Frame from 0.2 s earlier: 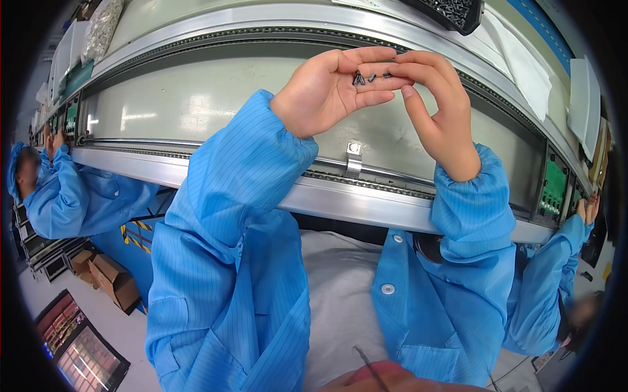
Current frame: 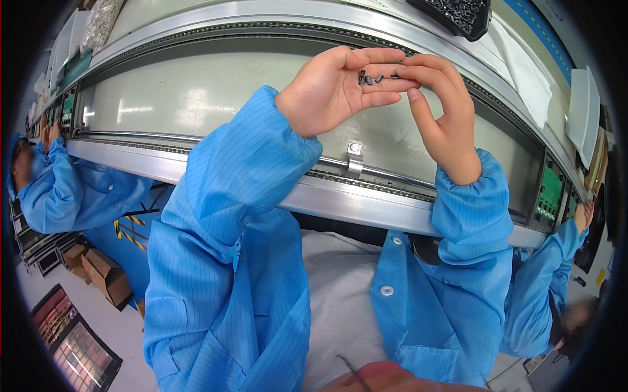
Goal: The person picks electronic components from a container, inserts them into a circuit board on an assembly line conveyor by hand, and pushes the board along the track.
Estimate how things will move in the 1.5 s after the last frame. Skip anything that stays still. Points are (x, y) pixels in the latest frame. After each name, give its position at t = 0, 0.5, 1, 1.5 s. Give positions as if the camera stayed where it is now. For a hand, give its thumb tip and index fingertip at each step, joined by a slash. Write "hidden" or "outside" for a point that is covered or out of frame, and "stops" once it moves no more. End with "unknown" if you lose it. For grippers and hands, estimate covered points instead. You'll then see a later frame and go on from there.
left hand: (361, 63)/(395, 56) (362, 58)/(396, 58) (362, 52)/(398, 66) (372, 74)/(392, 66)

